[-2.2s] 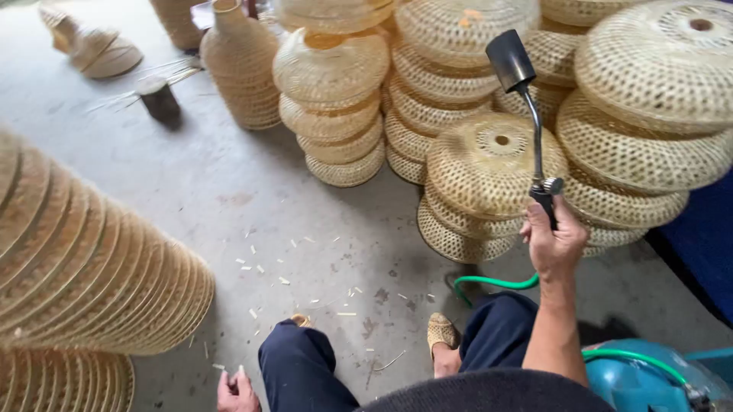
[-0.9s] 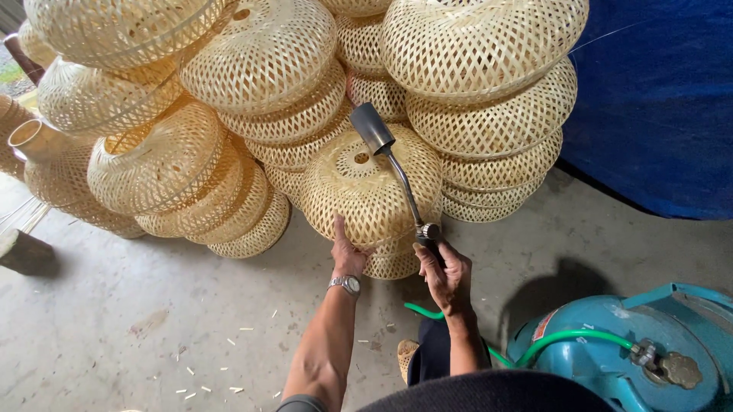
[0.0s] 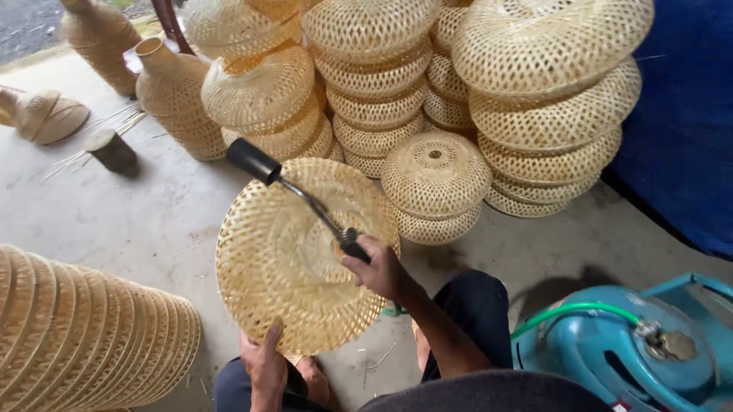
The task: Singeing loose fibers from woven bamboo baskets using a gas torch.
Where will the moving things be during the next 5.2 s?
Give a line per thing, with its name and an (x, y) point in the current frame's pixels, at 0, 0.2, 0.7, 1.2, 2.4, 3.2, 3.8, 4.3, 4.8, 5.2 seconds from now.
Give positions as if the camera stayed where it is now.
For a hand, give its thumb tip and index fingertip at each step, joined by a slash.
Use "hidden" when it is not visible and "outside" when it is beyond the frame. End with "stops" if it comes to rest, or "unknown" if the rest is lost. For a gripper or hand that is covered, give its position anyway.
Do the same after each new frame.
gas torch with black nozzle: (309, 203) (267, 245) (246, 266) (231, 275) (246, 278) (254, 317) (243, 318) (232, 311) (234, 306) (253, 257)
round woven bamboo basket: (307, 256) (290, 287) (278, 321) (224, 341) (249, 327) (28, 381) (15, 406) (15, 405) (37, 388) (42, 392)
left hand: (276, 323)/(260, 308) (268, 362)/(245, 345) outside/(234, 391) (177, 380)/(191, 356) (236, 328)/(246, 326) (188, 358)/(150, 356) (181, 386)/(142, 377) (176, 392)/(143, 386) (181, 401)/(151, 389) (182, 401)/(153, 378)
right hand: (343, 261)/(345, 255) (309, 296)/(314, 286) (298, 316)/(300, 300) (291, 323)/(294, 307) (302, 329)/(310, 319) (310, 351)/(307, 334) (303, 346)/(301, 325) (297, 334)/(289, 314) (301, 321)/(295, 302) (320, 278)/(307, 256)

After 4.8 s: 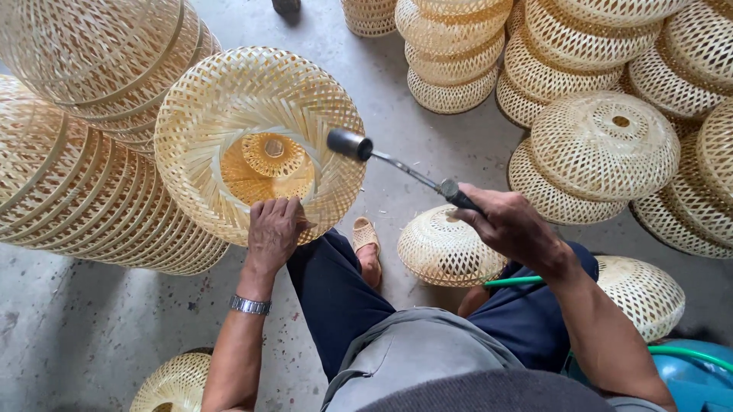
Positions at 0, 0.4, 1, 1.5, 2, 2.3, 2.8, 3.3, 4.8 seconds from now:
gas torch with black nozzle: (407, 171) (438, 140) (439, 134) (439, 139) (411, 166) (407, 152) (435, 155) (440, 148) (423, 135)
round woven bamboo basket: (260, 145) (265, 149) (261, 151) (254, 148) (258, 153) (265, 155) (261, 161) (299, 151) (268, 154)
left hand: (310, 225)/(297, 202) (313, 224)/(304, 195) (317, 226)/(308, 199) (299, 222)/(300, 203) (294, 230)/(299, 208) (295, 231)/(304, 216) (324, 229)/(306, 203) (349, 221)/(338, 222) (309, 222)/(308, 224)
right hand: (455, 215)/(457, 197) (488, 190)/(484, 165) (493, 187)/(491, 159) (492, 188)/(488, 167) (478, 206)/(471, 173) (471, 196)/(468, 163) (501, 203)/(499, 173) (500, 199)/(498, 177) (475, 185)/(474, 154)

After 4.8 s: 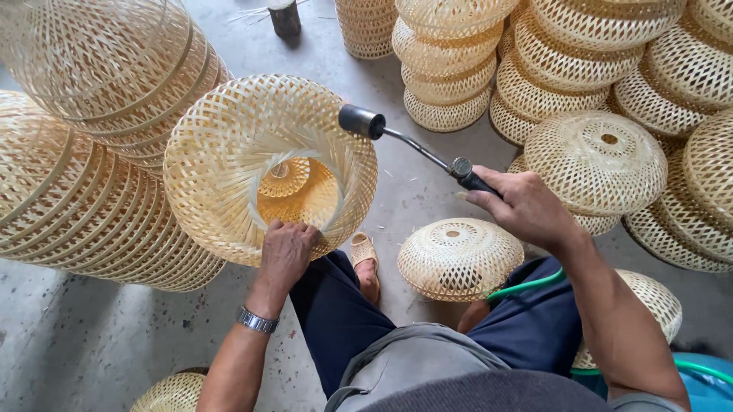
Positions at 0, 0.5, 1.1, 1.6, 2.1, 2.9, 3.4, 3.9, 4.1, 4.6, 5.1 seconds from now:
gas torch with black nozzle: (420, 150) (398, 166) (432, 140) (452, 131) (403, 142) (415, 171) (382, 180) (389, 189) (384, 190) (382, 189) (395, 178)
round woven bamboo basket: (270, 169) (273, 168) (279, 165) (276, 144) (297, 150) (300, 155) (321, 184) (356, 195) (326, 204) (301, 176) (324, 136)
left hand: (310, 236)/(309, 238) (316, 235)/(313, 238) (319, 238)/(326, 215) (295, 227)/(304, 207) (308, 226)/(311, 213) (324, 220)/(325, 212) (369, 230)/(357, 218) (364, 245)/(354, 219) (391, 234)/(373, 213) (378, 220)/(372, 221) (353, 223)/(346, 218)
right hand: (471, 198)/(469, 168) (455, 215)/(455, 184) (477, 188)/(474, 170) (509, 177)/(496, 166) (465, 191)/(462, 159) (466, 224)/(469, 188) (417, 231)/(421, 205) (424, 238)/(430, 213) (418, 239)/(425, 211) (416, 221)/(421, 198) (422, 198)/(437, 195)

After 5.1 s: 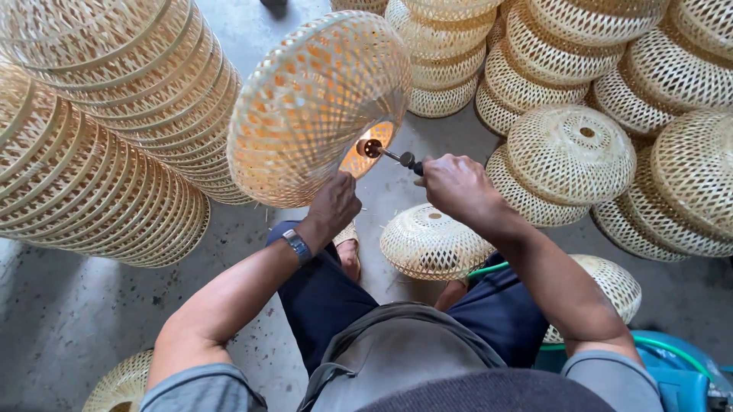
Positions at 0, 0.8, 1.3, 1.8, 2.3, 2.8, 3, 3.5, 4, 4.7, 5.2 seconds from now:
gas torch with black nozzle: (392, 157) (382, 135) (389, 103) (378, 131) (381, 157) (367, 157) (383, 140) (387, 126) (405, 117) (381, 160) (360, 173)
round woven bamboo basket: (320, 110) (309, 105) (325, 110) (330, 99) (336, 95) (373, 94) (372, 98) (355, 109) (332, 127) (324, 91) (338, 90)
left hand: (346, 203)/(339, 197) (340, 190)/(347, 171) (348, 184)/(361, 168) (344, 185)/(363, 167) (343, 190)/(360, 172) (348, 204)/(367, 188) (348, 205)/(367, 189) (345, 204)/(368, 185) (378, 192)/(385, 175) (342, 187)/(348, 167) (337, 196)/(355, 176)
right hand: (419, 179)/(433, 177) (416, 172)/(426, 150) (424, 147)/(437, 115) (419, 166)/(425, 145) (417, 186)/(428, 176) (416, 188)/(406, 160) (415, 175)/(410, 145) (410, 167)/(411, 148) (425, 167)/(441, 140) (414, 183)/(419, 172) (399, 196)/(401, 188)

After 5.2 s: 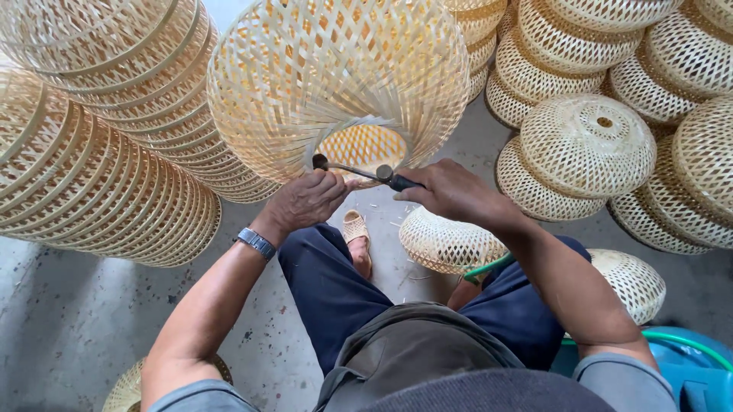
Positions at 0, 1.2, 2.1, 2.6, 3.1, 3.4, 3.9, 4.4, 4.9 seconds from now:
gas torch with black nozzle: (361, 173) (428, 169) (444, 212) (418, 221) (413, 220) (424, 215) (422, 214) (418, 213) (424, 204)
round woven bamboo basket: (338, 87) (298, 119) (316, 134) (298, 130) (285, 112) (281, 101) (269, 87) (287, 113) (320, 132)
left hand: (338, 196)/(356, 176) (326, 199)/(342, 179) (265, 116)/(281, 112) (241, 129)/(258, 121) (233, 122)/(250, 107) (230, 121)/(246, 106) (222, 127)/(232, 105) (234, 122)/(257, 105) (253, 125)/(300, 114)
right hand: (401, 196)/(403, 188) (486, 229)/(479, 202) (469, 275)/(479, 249) (444, 271)/(445, 255) (442, 272)/(444, 257) (447, 268)/(446, 255) (453, 270)/(453, 261) (448, 268)/(448, 253) (450, 260)/(452, 240)

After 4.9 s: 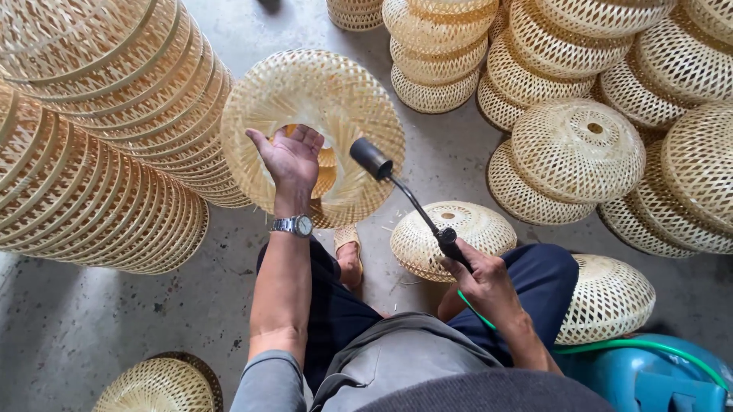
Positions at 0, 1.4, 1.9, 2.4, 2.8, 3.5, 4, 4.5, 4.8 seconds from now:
gas torch with black nozzle: (417, 206) (433, 215) (433, 208) (464, 230) (462, 223) (435, 219) (444, 221) (466, 206) (476, 205)
round woven bamboo basket: (313, 138) (341, 171) (343, 161) (333, 162) (329, 138) (334, 160) (344, 143) (339, 149) (327, 137)
left hand: (246, 132)/(293, 122) (293, 157)/(332, 142) (297, 154)/(336, 147) (282, 148)/(309, 130) (276, 140)/(295, 118) (283, 142)/(327, 126) (282, 139)/(321, 128) (284, 127)/(323, 121) (278, 135)/(296, 120)
right hand: (444, 261)/(446, 241) (463, 269)/(465, 248) (461, 260)/(463, 241) (480, 281)/(480, 266) (485, 277)/(482, 263) (469, 270)/(470, 249) (479, 275)/(480, 252) (489, 263)/(490, 244) (494, 261)/(494, 243)

